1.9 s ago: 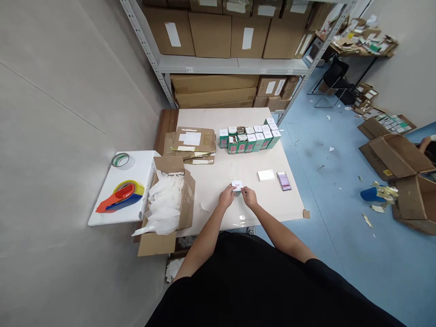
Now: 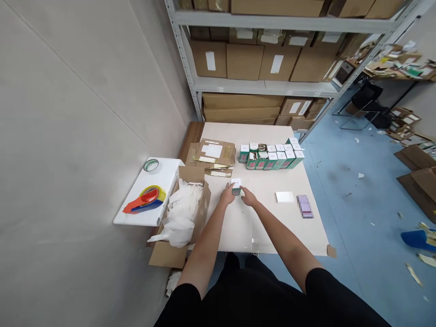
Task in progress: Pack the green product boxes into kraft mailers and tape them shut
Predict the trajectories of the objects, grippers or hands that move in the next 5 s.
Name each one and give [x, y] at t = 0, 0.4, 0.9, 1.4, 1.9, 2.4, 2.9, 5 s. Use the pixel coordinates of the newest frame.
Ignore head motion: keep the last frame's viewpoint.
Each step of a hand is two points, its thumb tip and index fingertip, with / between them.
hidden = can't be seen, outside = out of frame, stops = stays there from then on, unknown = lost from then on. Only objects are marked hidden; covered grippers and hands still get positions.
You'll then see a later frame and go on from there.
orange and blue tape dispenser: [146, 199] [146, 199] [146, 199] [146, 199] [148, 204] [197, 195] [276, 208] [299, 230]
left hand: [234, 196]/[234, 184] [238, 197]/[237, 190] [218, 207]/[218, 199] [131, 250]/[134, 238] [95, 269]/[101, 255] [147, 224]/[148, 216] [228, 197]/[227, 192] [202, 160]/[199, 156]
right hand: [243, 197]/[239, 187] [255, 202]/[251, 196] [233, 208]/[230, 201] [156, 219]/[151, 209] [149, 211]/[150, 205] [196, 205]/[200, 201] [272, 214]/[275, 210] [215, 165]/[215, 156]

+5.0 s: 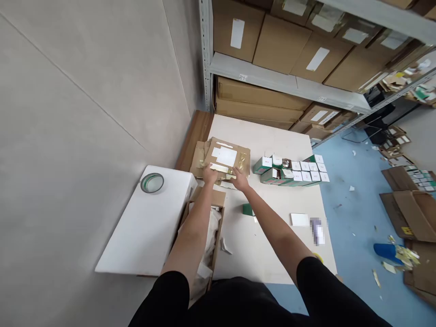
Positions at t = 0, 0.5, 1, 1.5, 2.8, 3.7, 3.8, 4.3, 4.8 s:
kraft mailer box with white labels: [227, 158] [226, 159] [227, 156] [245, 146] [274, 242] [270, 239] [271, 239] [270, 237] [268, 235]
left hand: [216, 170]/[212, 164] [211, 167]/[205, 161] [209, 159]/[210, 159] [217, 159]/[212, 147] [270, 259]/[256, 238] [264, 258]/[259, 241] [264, 260]/[261, 245] [263, 252]/[259, 237] [261, 241]/[266, 221]
right hand: [232, 178]/[232, 167] [228, 183]/[225, 171] [231, 176]/[232, 168] [272, 159]/[274, 153] [305, 249]/[300, 234] [294, 253]/[293, 239] [295, 253]/[294, 240] [285, 258]/[286, 247] [287, 248]/[297, 236]

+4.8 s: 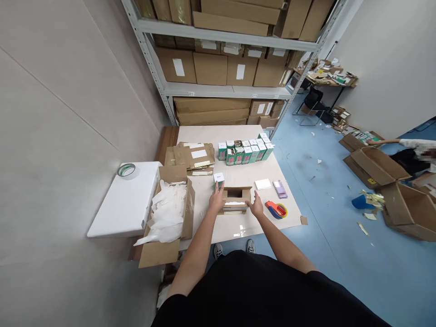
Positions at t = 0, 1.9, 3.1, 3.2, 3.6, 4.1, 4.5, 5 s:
orange and blue tape dispenser: [276, 210] [276, 210] [277, 207] [281, 208] [282, 195] [255, 199] stops
kraft mailer box with white labels: [235, 199] [241, 204] [238, 205] [239, 206] [241, 206] [241, 207] [242, 207] [245, 206]
left hand: [225, 200]/[224, 183] [239, 204]/[232, 196] [239, 204]/[231, 198] [240, 204]/[231, 198] [240, 204]/[232, 198] [240, 206]/[232, 198] [241, 206]/[234, 198] [244, 204]/[243, 192]
right hand: [247, 200]/[255, 191] [263, 207]/[262, 195] [276, 212]/[276, 209] [281, 213]/[280, 210] [281, 201]/[279, 198] [255, 207]/[254, 202] stops

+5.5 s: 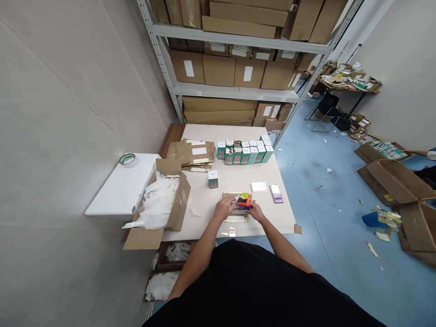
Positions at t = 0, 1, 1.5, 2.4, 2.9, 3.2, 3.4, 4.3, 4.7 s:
orange and blue tape dispenser: [244, 202] [241, 199] [239, 197] [235, 198] [234, 198] [235, 198] [234, 197] [237, 199] [262, 198]
left hand: [235, 203]/[237, 200] [221, 189]/[223, 191] [216, 195]/[218, 197] [216, 200]/[218, 201] [222, 201]/[221, 203] unknown

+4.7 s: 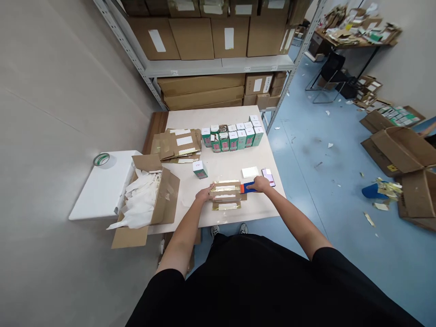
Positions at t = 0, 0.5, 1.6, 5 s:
orange and blue tape dispenser: [248, 187] hidden [264, 198] [264, 198]
left hand: [215, 199]/[213, 186] [215, 199]/[213, 186] [215, 199]/[213, 184] [210, 200]/[209, 194]

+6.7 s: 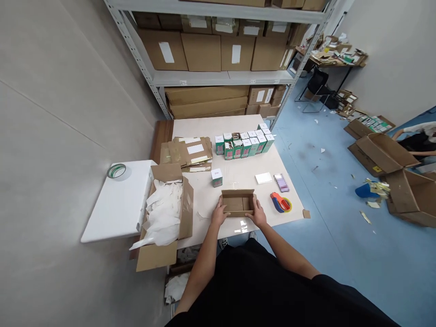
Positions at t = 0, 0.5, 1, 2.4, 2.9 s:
kraft mailer box with white labels: [238, 203] [238, 201] [240, 201] [229, 213] [217, 208]
left hand: [230, 213]/[228, 208] [228, 211]/[228, 212] [234, 214]/[234, 214] [230, 231]/[229, 231] [212, 234]/[211, 233]
right hand: [248, 213]/[253, 199] [250, 211]/[253, 197] [256, 209]/[256, 196] [240, 211]/[235, 200] [174, 229]/[169, 221]

